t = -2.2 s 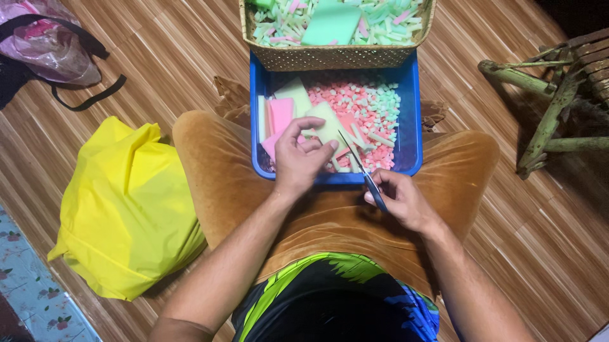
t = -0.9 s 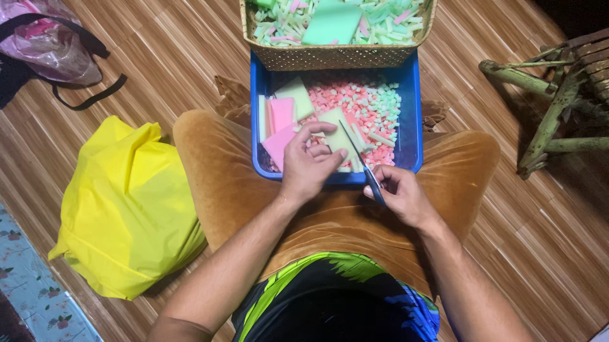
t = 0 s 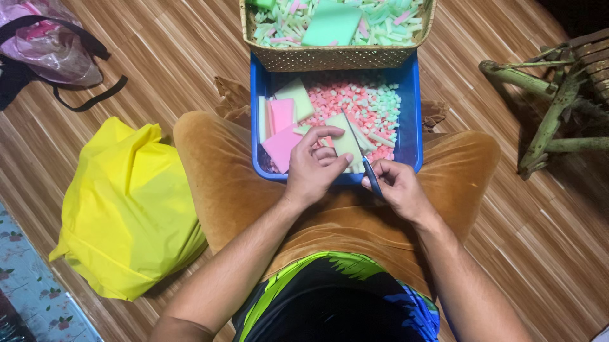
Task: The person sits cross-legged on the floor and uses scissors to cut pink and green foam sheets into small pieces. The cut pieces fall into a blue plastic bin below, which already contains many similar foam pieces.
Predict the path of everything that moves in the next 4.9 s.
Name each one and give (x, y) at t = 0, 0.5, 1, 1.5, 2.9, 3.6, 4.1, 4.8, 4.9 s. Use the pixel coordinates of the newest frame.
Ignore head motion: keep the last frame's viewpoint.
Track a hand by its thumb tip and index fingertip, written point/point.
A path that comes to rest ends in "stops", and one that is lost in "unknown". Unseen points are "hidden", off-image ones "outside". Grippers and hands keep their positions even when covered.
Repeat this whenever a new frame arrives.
dark-handled scissors: (364, 160) (367, 174) (363, 173) (361, 172) (362, 161) (369, 166) (361, 173) stops
pale green foam sheet: (344, 141) (316, 120) (328, 127) (328, 127) (345, 141) (323, 124) (330, 129) stops
left hand: (347, 158)/(339, 134) (320, 133)/(308, 112) (335, 144)/(324, 121) (335, 144)/(323, 120) (349, 156)/(340, 130) (326, 138)/(316, 119) (335, 142)/(327, 124) stops
right hand: (364, 181)/(372, 186) (369, 200)/(372, 196) (363, 196)/(369, 195) (362, 195)/(369, 194) (361, 182)/(368, 185) (370, 189)/(374, 190) (361, 196)/(368, 195) stops

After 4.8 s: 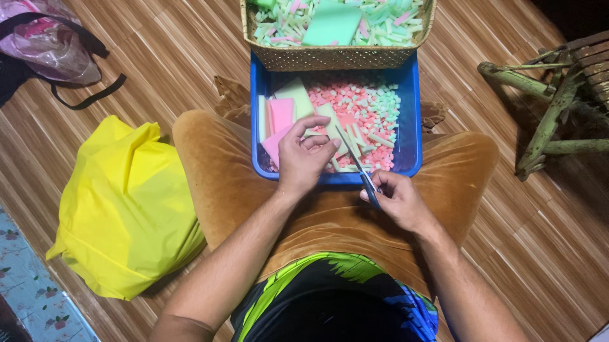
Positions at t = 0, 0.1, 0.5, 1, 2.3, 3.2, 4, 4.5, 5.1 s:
pale green foam sheet: (332, 129) (333, 129) (336, 131) (346, 140) (326, 123) (330, 124) (335, 123) (340, 126) (345, 133)
left hand: (336, 143)/(327, 121) (338, 144)/(329, 124) (340, 144)/(329, 124) (347, 152)/(339, 129) (328, 130)/(316, 109) (334, 139)/(325, 117) (337, 140)/(326, 115) (343, 145)/(332, 118) (348, 146)/(335, 114)

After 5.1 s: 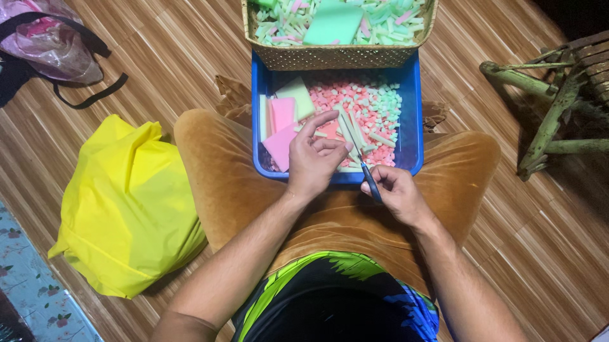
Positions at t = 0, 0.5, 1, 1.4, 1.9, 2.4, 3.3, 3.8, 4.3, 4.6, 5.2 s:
dark-handled scissors: (363, 162) (364, 160) (365, 160) (366, 160) (376, 156) (386, 161) (395, 171) (396, 166) (377, 170) (373, 167) (372, 167)
pale green foam sheet: (346, 132) (351, 137) (352, 139) (353, 140) (332, 130) (325, 132) (339, 139) (339, 136) stops
left hand: (350, 146)/(336, 114) (353, 153)/(340, 118) (352, 153)/(338, 119) (353, 156)/(343, 122) (332, 149)/(327, 120) (324, 142)/(322, 128) (342, 143)/(340, 137) (341, 139)/(339, 135) (345, 137)/(340, 128) (344, 135)/(340, 128) (338, 136)/(335, 130)
right hand: (363, 186)/(370, 190) (365, 183)/(371, 187) (366, 183)/(373, 187) (368, 181)/(373, 187) (376, 176)/(375, 181) (384, 181)/(388, 183) (403, 192)/(410, 178) (396, 190)/(388, 173) (381, 198)/(371, 170) (378, 193)/(369, 167) (376, 188)/(366, 169)

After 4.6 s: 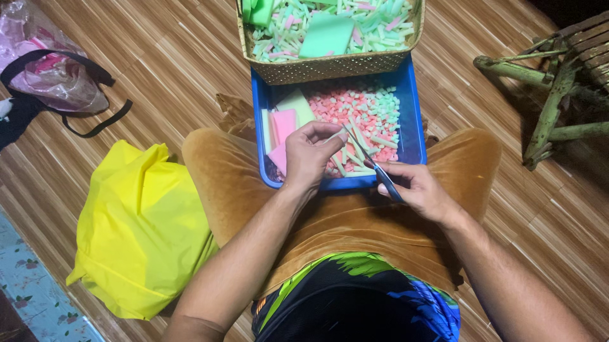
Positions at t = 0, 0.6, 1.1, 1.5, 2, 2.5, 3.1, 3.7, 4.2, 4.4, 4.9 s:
left hand: (344, 137)/(339, 130) (338, 138)/(334, 133) (334, 136)/(329, 129) (334, 138)/(330, 133) (328, 135)/(324, 130) (336, 137)/(331, 131) (325, 136)/(324, 131) (332, 135)/(329, 131) (326, 135)/(324, 130) (330, 138)/(329, 133) (330, 139)/(328, 133)

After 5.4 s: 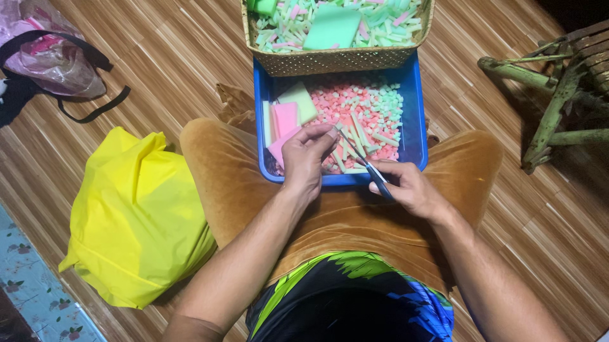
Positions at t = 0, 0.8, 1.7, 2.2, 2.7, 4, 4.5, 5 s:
dark-handled scissors: (367, 163) (368, 163) (365, 166) (392, 157) (415, 159) (397, 159) (377, 162) (375, 162)
pale green foam strip: hidden hidden hidden hidden (381, 132) (347, 130) stops
left hand: (333, 132)/(332, 127) (331, 135)/(331, 127) (335, 134)/(329, 129) (341, 135)/(338, 129) (383, 136)/(384, 127) (363, 130)/(360, 124) (342, 136)/(347, 127) (346, 132)/(342, 129)
right hand: (370, 188)/(362, 166) (373, 185)/(364, 167) (370, 188)/(363, 170) (391, 174)/(382, 158) (411, 174)/(401, 154) (396, 180)/(390, 159) (379, 185)/(372, 165) (377, 187)/(368, 161)

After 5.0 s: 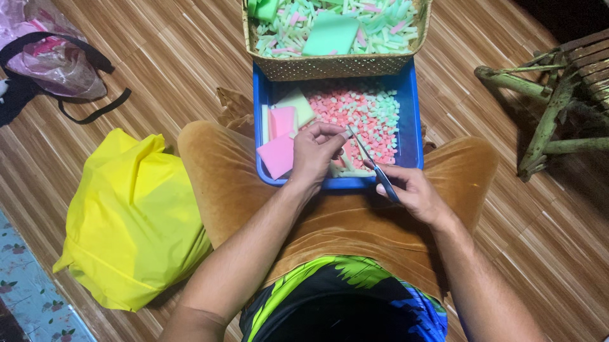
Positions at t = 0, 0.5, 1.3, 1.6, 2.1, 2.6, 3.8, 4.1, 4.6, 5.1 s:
left hand: (346, 135)/(343, 133) (342, 136)/(340, 132) (341, 135)/(338, 130) (336, 137)/(335, 131) stops

